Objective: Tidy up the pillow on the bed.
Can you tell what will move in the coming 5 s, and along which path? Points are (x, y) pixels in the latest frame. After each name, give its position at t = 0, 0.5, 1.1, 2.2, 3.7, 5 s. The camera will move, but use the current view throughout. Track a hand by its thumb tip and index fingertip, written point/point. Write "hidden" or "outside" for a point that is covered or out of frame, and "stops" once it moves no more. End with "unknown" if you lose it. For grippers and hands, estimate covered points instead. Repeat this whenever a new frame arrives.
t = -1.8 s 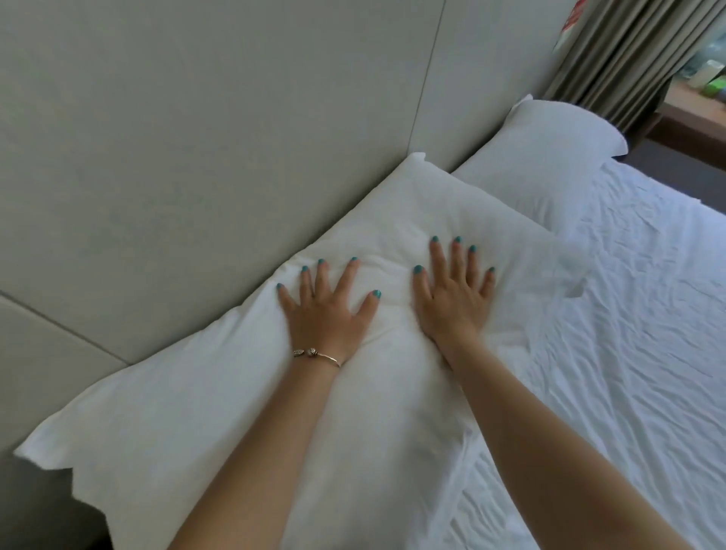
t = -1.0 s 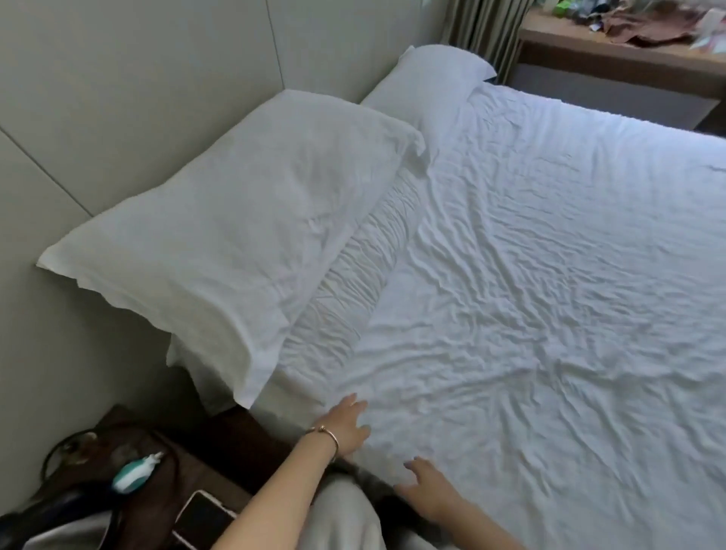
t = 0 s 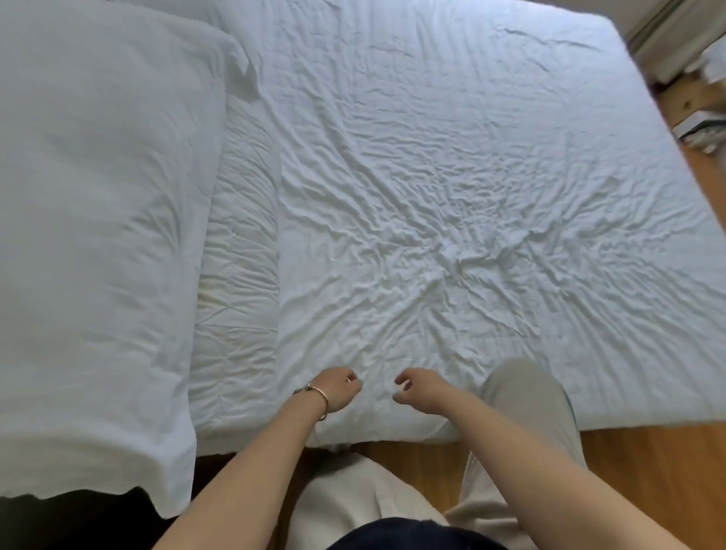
white pillow: (221, 14) (221, 14) (221, 14) (270, 10) (437, 215) (455, 258)
left hand: (360, 379)/(356, 386) (321, 201)/(317, 210) (294, 115)/(254, 101) (340, 135)/(317, 119) (470, 336)/(449, 312) (471, 312)/(437, 286)
right hand: (391, 393)/(396, 381) (339, 190)/(341, 184) (279, 93)/(287, 91) (348, 94)/(354, 71) (479, 330)/(485, 312) (474, 297)/(470, 282)

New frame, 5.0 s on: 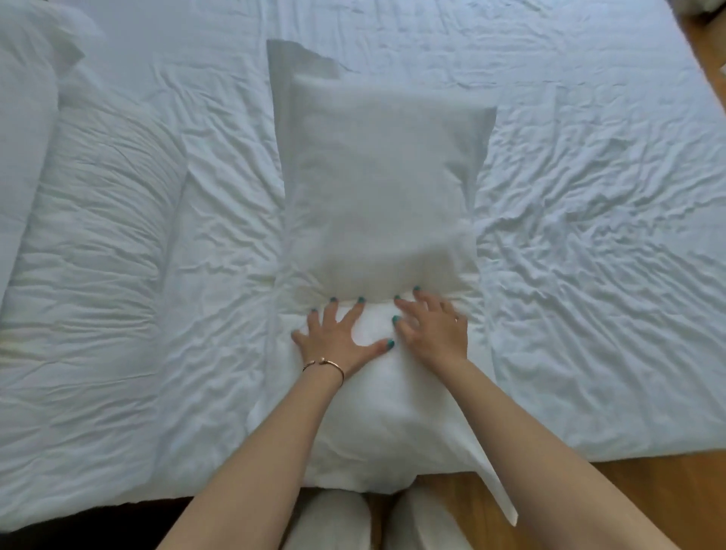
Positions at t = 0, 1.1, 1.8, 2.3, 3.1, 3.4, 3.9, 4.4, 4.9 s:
white pillow: (380, 266) (432, 263) hidden hidden outside outside outside outside outside
left hand: (391, 338)/(360, 302) (370, 248)/(289, 180) unknown
right hand: (401, 316)/(400, 295) (457, 234)/(511, 129) unknown

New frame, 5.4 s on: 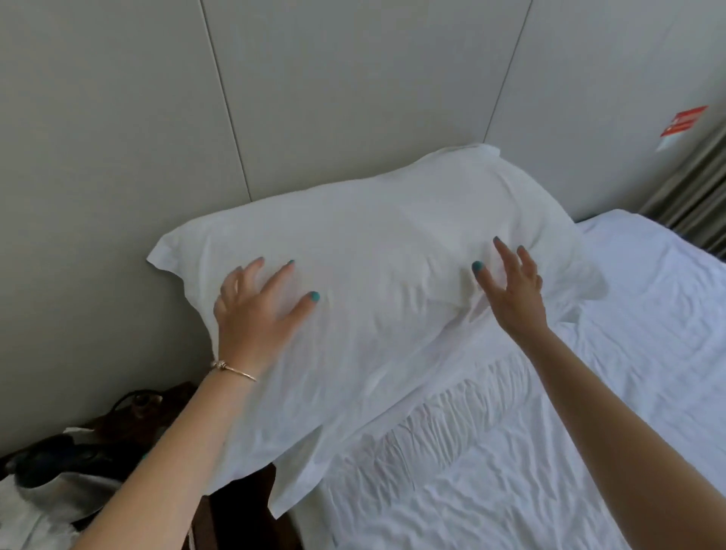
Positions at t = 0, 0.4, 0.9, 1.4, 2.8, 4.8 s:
white pillow: (380, 289) (392, 261) (456, 224) (452, 245) (504, 214) (363, 281)
left hand: (311, 296)/(291, 262) (444, 211)/(427, 177) (471, 172)/(464, 126) (475, 198)/(452, 173) (570, 280)/(550, 274) (273, 462)/(281, 425)
right hand: (474, 267)/(494, 242) (508, 220)/(578, 231) (542, 198)/(622, 177) (556, 238)/(592, 251) (536, 272)/(587, 293) (294, 489)/(363, 467)

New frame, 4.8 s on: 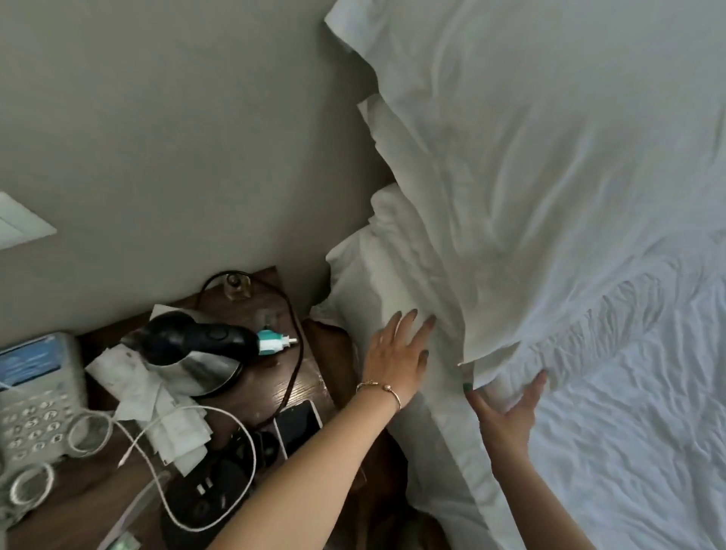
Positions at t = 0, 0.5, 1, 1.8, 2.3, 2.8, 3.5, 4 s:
white pillow: (579, 125) (579, 125) (579, 125) (579, 125) (579, 125) (596, 117) (543, 139) (570, 141)
white pillow: (437, 215) (437, 215) hidden hidden (398, 228) (398, 228) hidden hidden
white quilted pillow: (544, 335) hidden hidden hidden (419, 328) (419, 328) hidden hidden

